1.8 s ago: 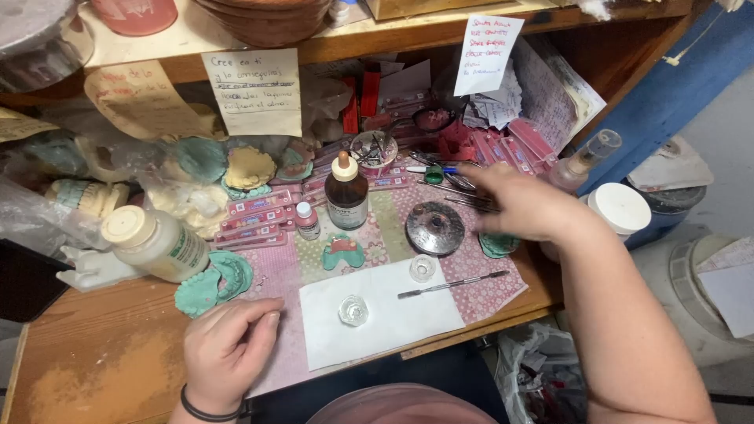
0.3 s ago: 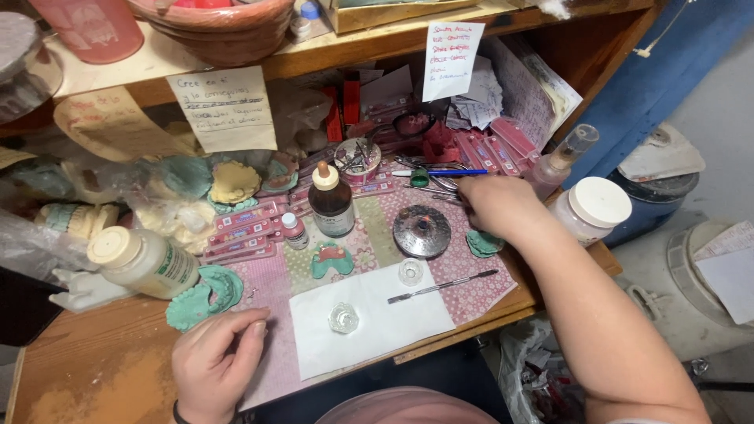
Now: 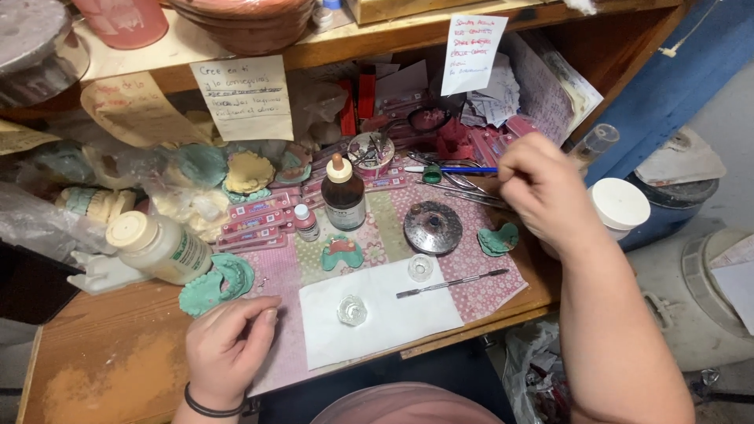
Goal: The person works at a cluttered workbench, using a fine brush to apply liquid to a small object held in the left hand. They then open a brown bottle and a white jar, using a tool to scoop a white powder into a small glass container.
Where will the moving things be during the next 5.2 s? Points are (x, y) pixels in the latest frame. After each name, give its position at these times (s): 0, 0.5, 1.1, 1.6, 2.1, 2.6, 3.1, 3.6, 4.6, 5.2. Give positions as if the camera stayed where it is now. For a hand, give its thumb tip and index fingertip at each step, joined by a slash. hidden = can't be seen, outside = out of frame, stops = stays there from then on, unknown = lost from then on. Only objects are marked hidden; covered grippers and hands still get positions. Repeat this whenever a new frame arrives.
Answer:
double-ended metal wax carver: hidden (517, 243) (497, 234) (499, 240) (515, 262) (428, 331) (402, 311) (396, 310) (390, 311) (398, 262)
small artificial tooth: hidden hidden hidden hidden hidden (365, 265) (347, 261) (349, 258) (349, 252) (350, 261)
left hand: (270, 309)/(276, 307) (272, 313)/(276, 311) (91, 360)/(103, 350) (260, 308)/(263, 304) (273, 294)/(273, 298) (356, 266)/(359, 257) (343, 262)/(346, 254) (344, 261)/(345, 255) (347, 257)/(351, 247) (343, 263)/(351, 253)
right hand: (515, 181)/(507, 182) (497, 233)/(496, 219) (510, 233)/(497, 231) (514, 243)/(500, 239) (501, 246)/(494, 246) (398, 324)/(399, 316) (381, 317)/(388, 315) (375, 316)/(384, 312) (369, 305)/(377, 307) (355, 265)/(391, 263)

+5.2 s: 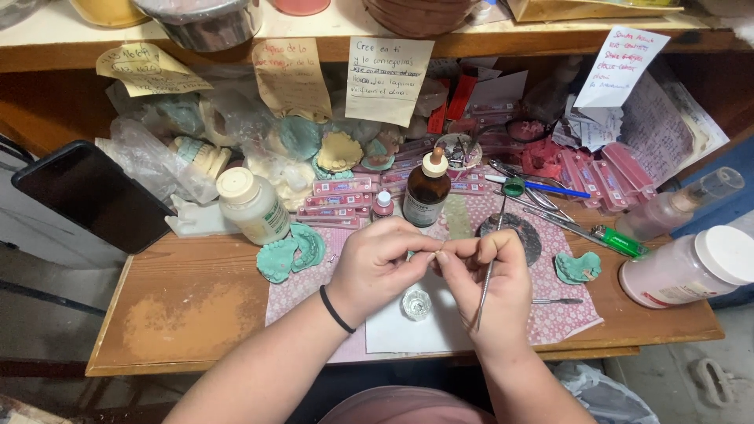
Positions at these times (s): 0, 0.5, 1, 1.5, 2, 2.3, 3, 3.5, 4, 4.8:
double-ended metal wax carver: (490, 264) (483, 264) (487, 273) (453, 287) (447, 280) (444, 280) (600, 279) (586, 268) (583, 264) (581, 264)
small artificial tooth: (438, 252) (436, 247) (435, 253) (424, 236) (426, 227) (425, 226) (419, 229) (427, 232) stops
left hand: (430, 253)/(441, 245) (431, 250)/(435, 244) (430, 259)/(431, 254) (419, 241)/(424, 232) (416, 236)/(422, 226) (414, 237)/(420, 227) (416, 233)/(420, 224) (423, 238)/(426, 231) stops
right hand: (443, 257)/(482, 263) (445, 254)/(471, 272) (447, 260)/(476, 284) (438, 270)/(445, 290) (449, 287)/(433, 288) (450, 289)/(432, 287) (591, 252)/(559, 253) (596, 253)/(557, 247) (601, 255)/(564, 250) (591, 260)/(570, 254)

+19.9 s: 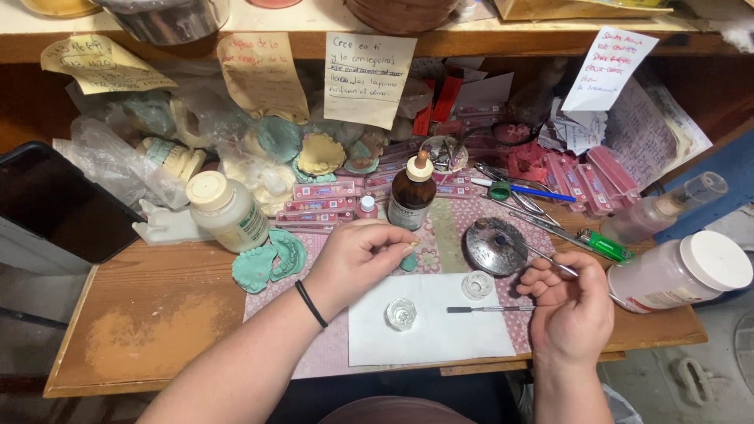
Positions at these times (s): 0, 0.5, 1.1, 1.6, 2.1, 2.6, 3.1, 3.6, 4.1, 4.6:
double-ended metal wax carver: (567, 269) (485, 309) (482, 316) (482, 316) (480, 315) (480, 315) (484, 316) (483, 321) (485, 319) (478, 319)
right hand: (584, 268)/(560, 262) (496, 317)/(476, 299) (478, 315)/(462, 296) (477, 314)/(461, 296) (476, 313)/(459, 294) (473, 314)/(459, 292) (471, 309)/(460, 286) (464, 311)/(457, 287) (469, 310)/(443, 292) (475, 323)/(439, 286)

